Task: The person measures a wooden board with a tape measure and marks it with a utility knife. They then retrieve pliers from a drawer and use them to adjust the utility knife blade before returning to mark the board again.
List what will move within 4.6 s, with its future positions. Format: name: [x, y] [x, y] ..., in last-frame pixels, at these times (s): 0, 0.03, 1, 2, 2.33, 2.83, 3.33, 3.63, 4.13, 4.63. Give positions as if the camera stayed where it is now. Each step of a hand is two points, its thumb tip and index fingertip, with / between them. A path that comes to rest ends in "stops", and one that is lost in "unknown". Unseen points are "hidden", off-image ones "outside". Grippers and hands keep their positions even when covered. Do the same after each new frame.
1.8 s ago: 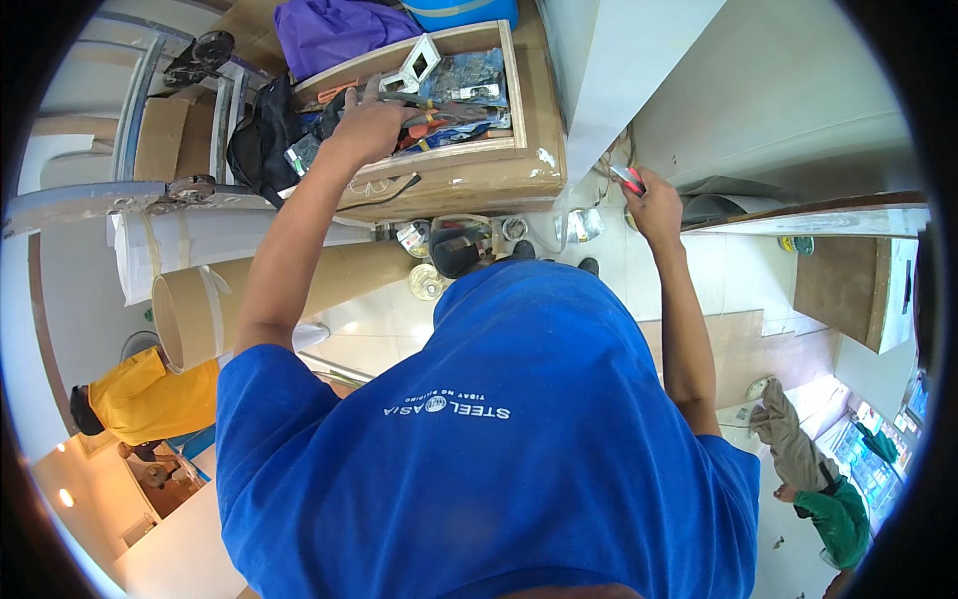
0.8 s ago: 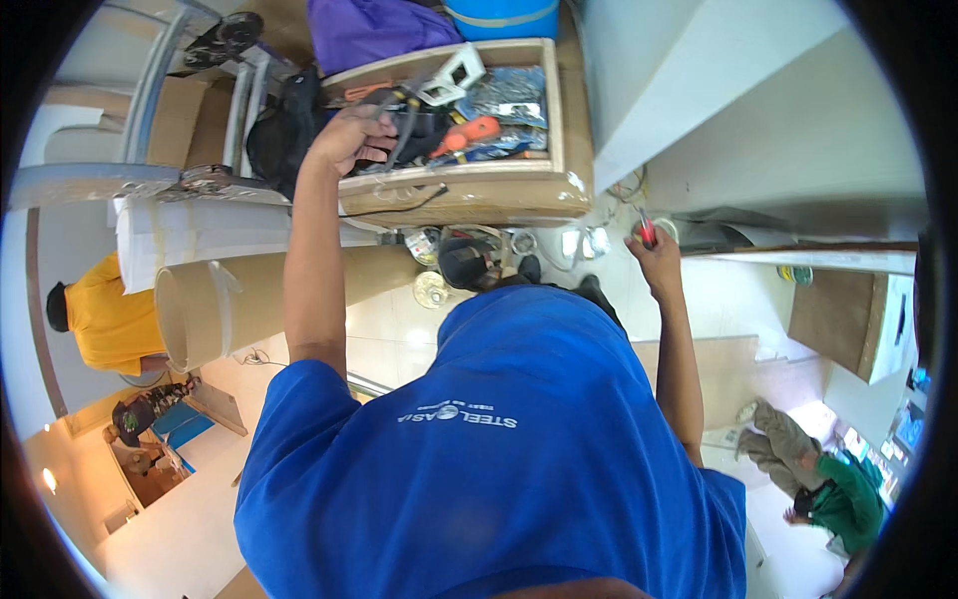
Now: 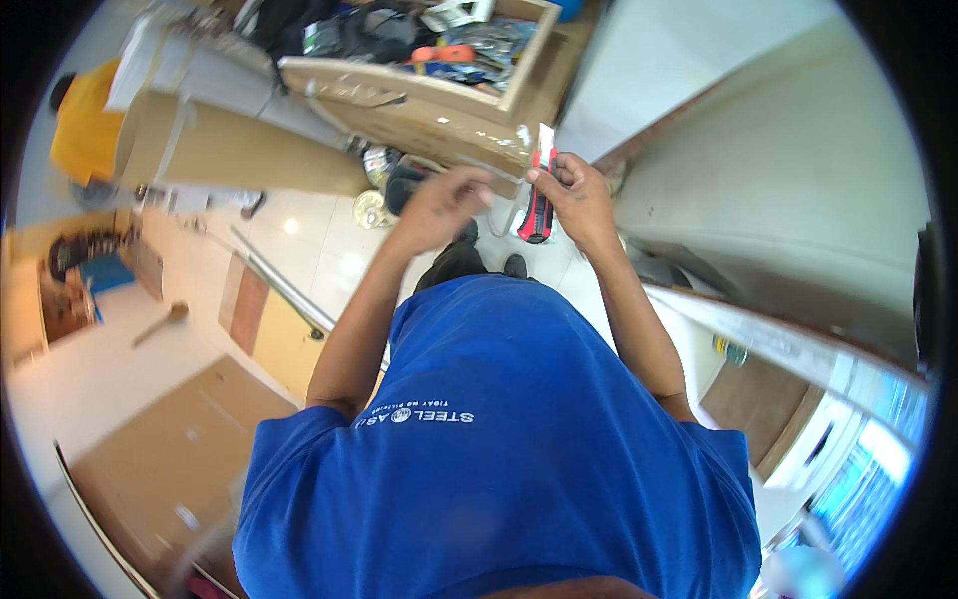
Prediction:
red and black utility knife: [540, 192] [533, 192] [334, 340] [267, 369] [249, 343] [211, 292] [184, 262] [206, 284] [250, 316] [258, 299]
left hand: [487, 195]/[483, 169] [497, 211]/[488, 175] [341, 342]/[348, 345] [270, 363]/[275, 363] [249, 333]/[252, 335] [210, 290]/[217, 295] [174, 253]/[181, 257] [198, 272]/[203, 274] [247, 308]/[251, 308] [253, 292]/[258, 292]
right hand: [533, 173]/[540, 170] [527, 171]/[532, 169] [455, 235]/[462, 223] [245, 226]/[250, 219] [231, 244]/[239, 240] [183, 257]/[186, 253] [160, 243]/[163, 239] [171, 246]/[179, 244] [233, 300]/[234, 307] [250, 311]/[250, 318]

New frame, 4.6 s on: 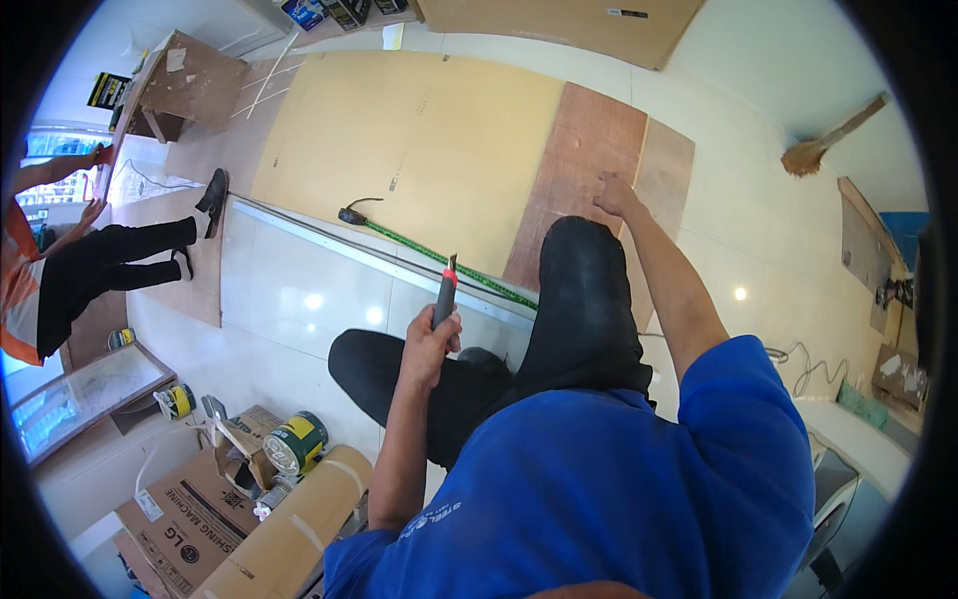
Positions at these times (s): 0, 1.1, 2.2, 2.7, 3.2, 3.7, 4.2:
red and black utility knife: [446, 295] [560, 96] [548, 108] [542, 133] [546, 111] [557, 102] [559, 105]
left hand: [457, 315]/[457, 308] [561, 107]/[553, 96] [548, 114]/[553, 112] [537, 127]/[543, 142] [551, 117]/[543, 117] [558, 111]/[549, 104] [558, 114]/[552, 108]
right hand: [592, 197]/[597, 175] [574, 135]/[591, 118] stops

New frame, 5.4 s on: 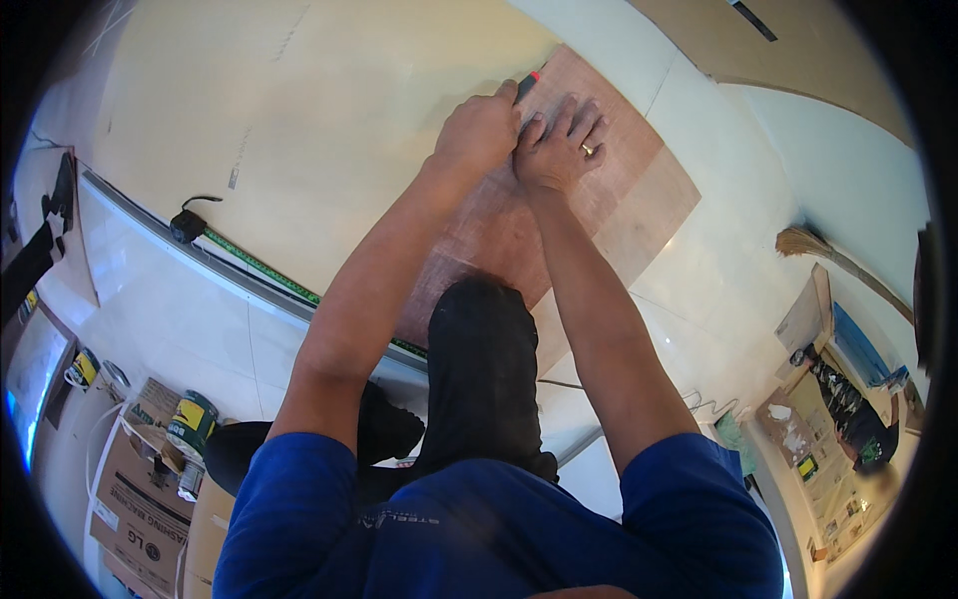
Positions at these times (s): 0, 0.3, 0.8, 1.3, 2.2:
red and black utility knife: [524, 87] [523, 77] [516, 97] [487, 139] [458, 186]
left hand: [515, 110]/[508, 91] [515, 93]/[507, 82] [508, 121]/[502, 101] [478, 167]/[473, 143] [449, 217]/[443, 190]

